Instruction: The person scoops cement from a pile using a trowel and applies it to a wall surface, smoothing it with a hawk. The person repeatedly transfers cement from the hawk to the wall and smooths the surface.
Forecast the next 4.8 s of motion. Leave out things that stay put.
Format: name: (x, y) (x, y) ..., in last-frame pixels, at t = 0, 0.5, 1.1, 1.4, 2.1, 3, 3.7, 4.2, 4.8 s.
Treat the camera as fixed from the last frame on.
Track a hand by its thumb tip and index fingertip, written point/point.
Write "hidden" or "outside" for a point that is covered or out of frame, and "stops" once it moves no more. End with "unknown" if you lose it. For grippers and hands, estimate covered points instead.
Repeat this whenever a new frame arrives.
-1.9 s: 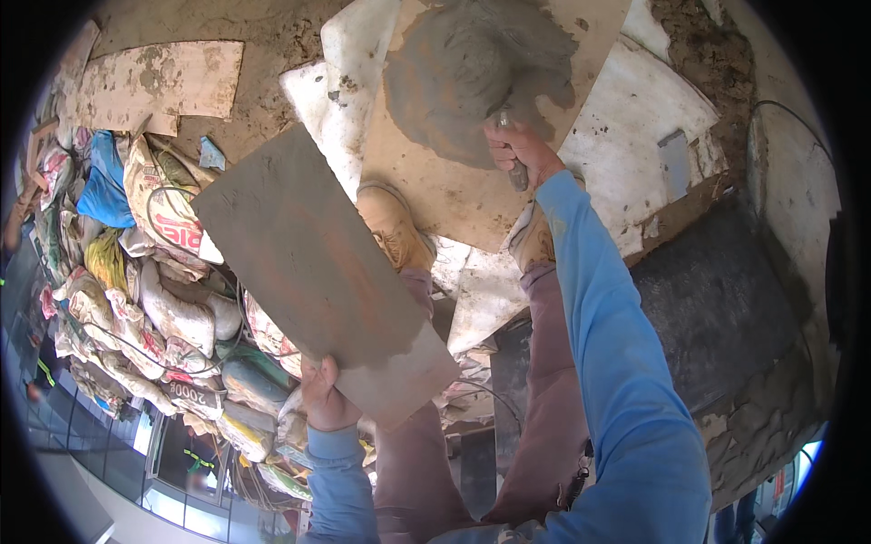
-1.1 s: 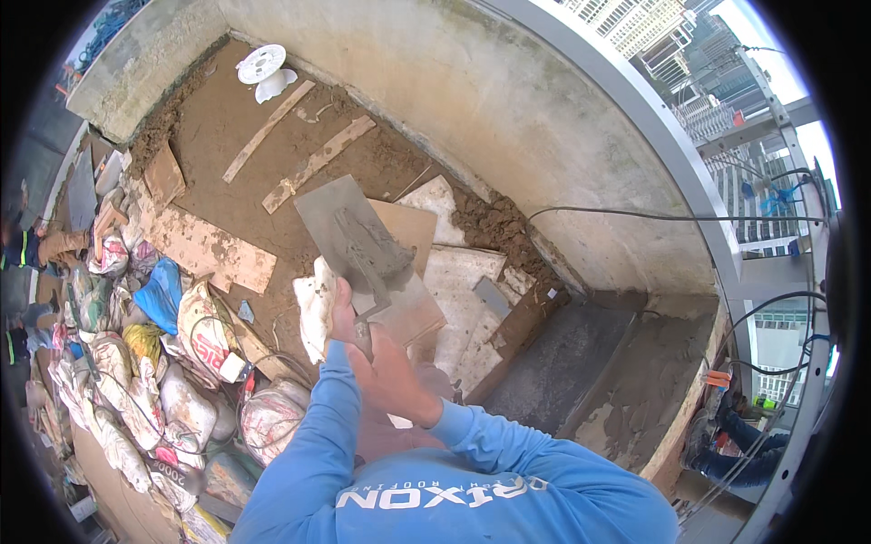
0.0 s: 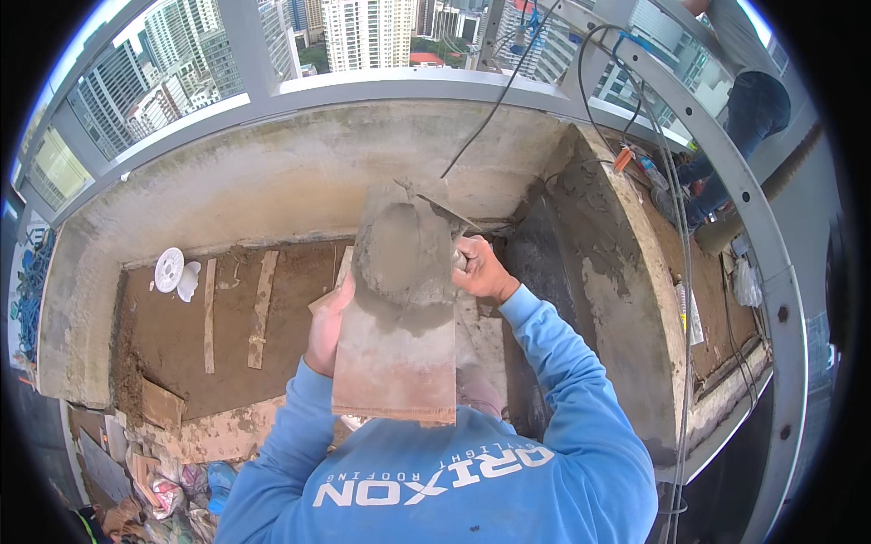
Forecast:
rectangular wooden hawk board: (399, 302) (531, 272) (556, 257) (550, 259) (518, 219) (500, 230) (366, 225) (376, 247) (408, 233)
pointed metal trowel: (457, 222) (540, 226) (628, 283) (656, 243) (616, 259) (604, 206) (599, 320) (606, 286) (633, 294)
left hand: (348, 274)/(385, 271) (493, 240)/(517, 244) (529, 228)/(549, 238) (523, 225)/(541, 239) (490, 190)/(509, 194) (460, 219)/(473, 212) (337, 218)/(340, 212) (352, 250)/(349, 245) (385, 230)/(383, 220)
right hand: (443, 268)/(443, 260) (533, 267)/(541, 255) (613, 314)/(624, 317) (683, 281)/(660, 288) (620, 312)/(627, 296) (600, 239)/(616, 230) (592, 338)/(601, 340) (603, 287)/(603, 297) (629, 294)/(625, 309)

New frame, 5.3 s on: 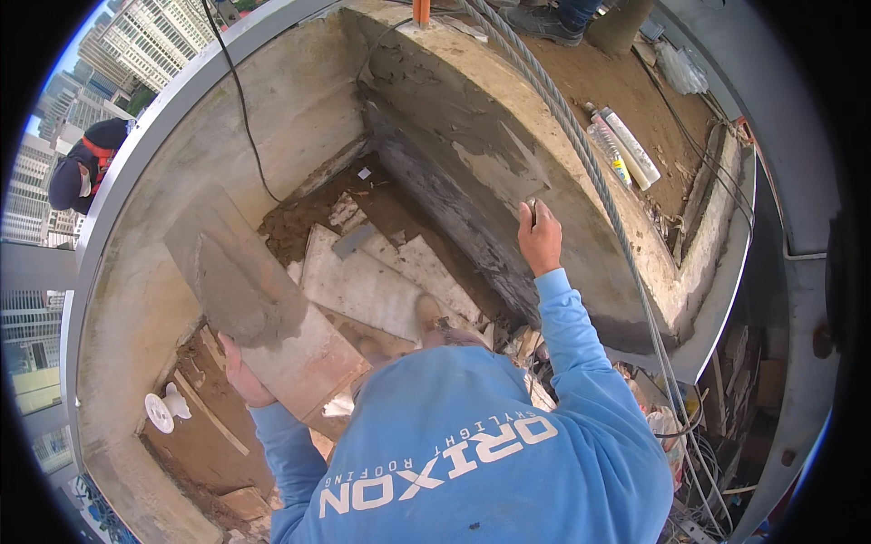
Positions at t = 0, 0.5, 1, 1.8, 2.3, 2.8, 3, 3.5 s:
rectangular wooden hawk board: (261, 306) (345, 235) (328, 254) (229, 366) (256, 314) (337, 272) (386, 250) (408, 229)
pointed metal trowel: (528, 201) (420, 191) (439, 138) (514, 190) (552, 201) (573, 225) (536, 221) (467, 190)
left hand: (221, 337)/(231, 311) (298, 248)/(318, 221) (277, 288)/(286, 260) (203, 401)/(209, 380) (216, 341)/(229, 317) (290, 286)/(305, 269) (341, 249)/(359, 233) (362, 274)/(374, 232)
right hand: (525, 205)/(532, 210) (466, 250)/(478, 236) (448, 174)/(466, 148) (513, 200)/(513, 215) (547, 209)/(549, 222) (566, 238)/(569, 250) (539, 255)/(548, 263) (470, 234)/(488, 221)

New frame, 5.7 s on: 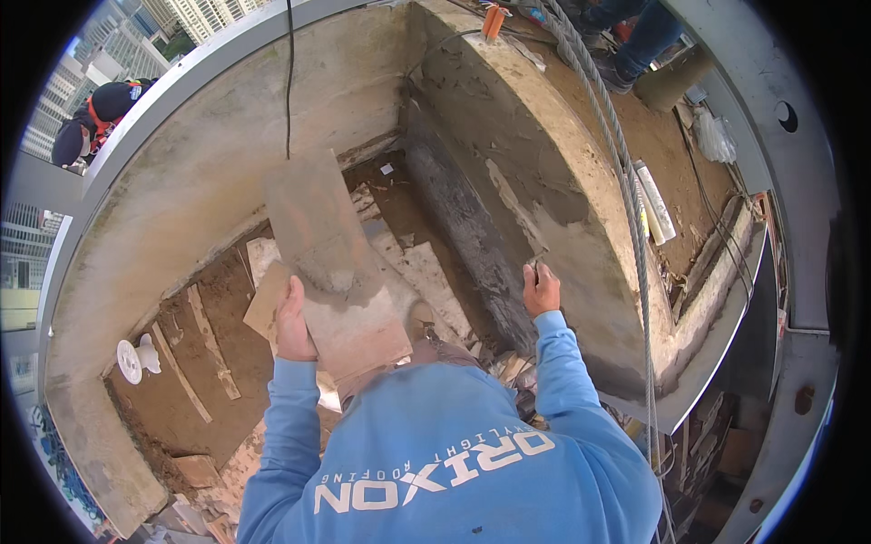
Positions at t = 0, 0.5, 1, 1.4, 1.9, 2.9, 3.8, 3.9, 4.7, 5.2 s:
rectangular wooden hawk board: (335, 269) (388, 203) (296, 282) (311, 317) (322, 308) (385, 242) (378, 220) (361, 231) (327, 294) (336, 303)
pointed metal trowel: (532, 245) (439, 210) (469, 207) (495, 179) (487, 202) (502, 221) (443, 135) (462, 138) (500, 193) (476, 189)
left hand: (293, 278)/(310, 260) (352, 233)/(365, 202) (264, 319)/(277, 300) (280, 346)/(298, 328) (288, 333)/(303, 318) (349, 241)/(364, 234) (345, 256)/(349, 228) (320, 261)/(326, 235) (290, 318)/(312, 301) (305, 321)/(322, 309)
right hand: (527, 269)/(533, 270) (462, 258)/(475, 246) (468, 232)/(480, 226) (485, 188)/(492, 195) (483, 222)/(493, 223) (507, 255)/(513, 251) (447, 177)/(463, 180) (460, 178)/(476, 182) (490, 204)/(499, 207) (473, 198)/(481, 204)

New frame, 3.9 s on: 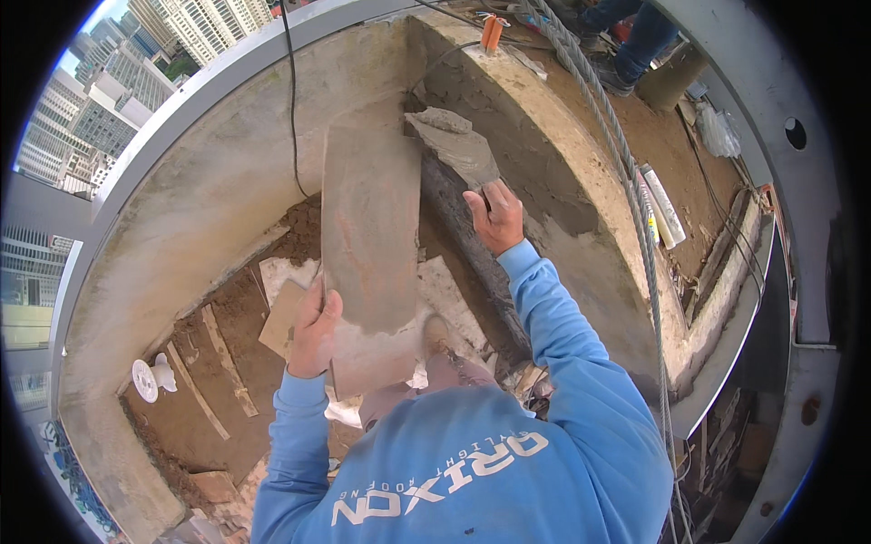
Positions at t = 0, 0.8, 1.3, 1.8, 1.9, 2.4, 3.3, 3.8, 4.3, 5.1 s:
rectangular wooden hawk board: (372, 258) (342, 317) (351, 326) (348, 329) (349, 323) (362, 274) (263, 330) (280, 367) (300, 356) (228, 308)
pointed metal trowel: (467, 156) (510, 205) (485, 202) (527, 241) (529, 248) (390, 214) (270, 194) (297, 243) (322, 244) (437, 213)
left hand: (333, 291)/(338, 263) (306, 342)/(328, 325) (322, 345)/(338, 331) (319, 348)/(334, 334) (320, 340)/(335, 326) (314, 274)/(345, 260) (204, 330)/(237, 300) (216, 351)/(248, 323) (241, 343)/(273, 317) (163, 313)/(191, 280)
right hand: (467, 197)/(484, 200) (501, 216)/(509, 219) (483, 211)/(491, 217) (518, 243)/(523, 250) (522, 256)/(528, 260) (454, 240)/(454, 256) (344, 257)/(306, 226) (341, 244)/(322, 231) (352, 280)/(342, 269) (445, 283)/(455, 263)

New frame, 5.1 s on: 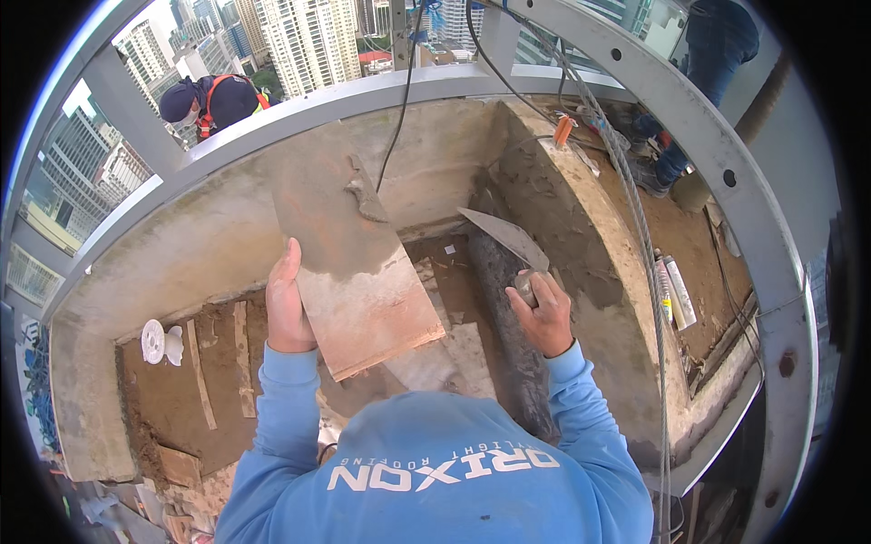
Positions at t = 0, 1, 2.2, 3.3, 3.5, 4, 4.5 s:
rectangular wooden hawk board: (351, 258) (375, 271) (312, 383) (329, 476) (328, 493) (321, 481) (284, 404)
pointed metal trowel: (516, 245) (427, 224) (563, 308) (353, 329) (351, 357) (336, 377) (279, 387)
left hand: (294, 239)/(327, 227) (349, 291)/(353, 266) (279, 376)/(291, 375) (316, 489)/(325, 485) (315, 506)/(324, 501) (314, 496)/(321, 492) (283, 422)/(284, 414)
right hand: (510, 299)/(521, 283) (440, 259)/(454, 248) (561, 325)/(559, 330) (362, 344)/(370, 340) (355, 364)/(361, 361) (343, 387)/(347, 385) (297, 417)/(299, 409)

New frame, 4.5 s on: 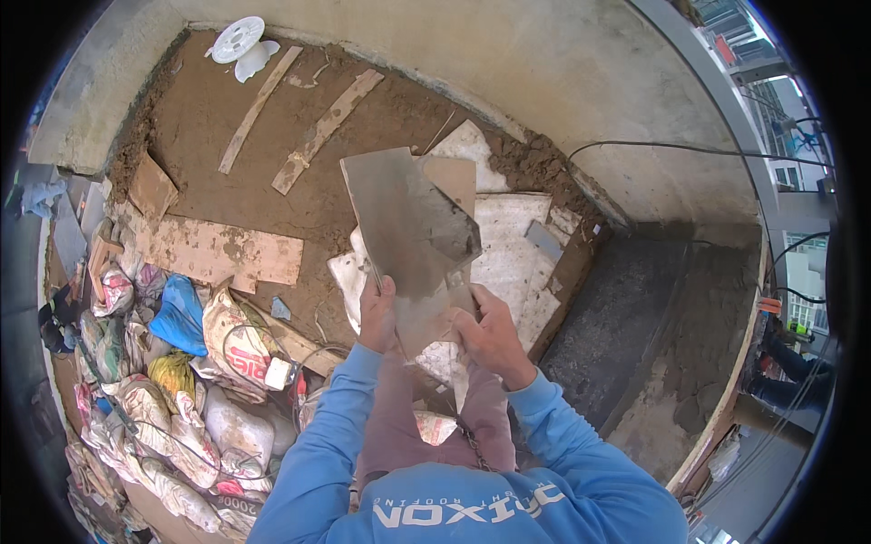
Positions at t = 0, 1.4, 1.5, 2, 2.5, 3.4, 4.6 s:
rectangular wooden hawk board: (406, 252) (678, 404) (678, 402) (646, 414) (676, 426) (730, 393) (735, 414)
pointed metal trowel: (453, 242) (767, 364) (754, 372) (701, 396) (765, 352) (732, 380) (771, 368)
left hand: (387, 277)/(386, 260) (682, 379)/(686, 367) (681, 383)/(682, 367) (651, 381)/(657, 377) (702, 395)/(705, 377) (761, 378)/(752, 342) (713, 452)/(722, 402)
right hand: (452, 310)/(453, 295) (766, 404)/(735, 413) (761, 407)/(726, 416) (720, 424)/(686, 440) (727, 399)/(743, 385) (694, 419)/(720, 410) (737, 420)/(750, 393)

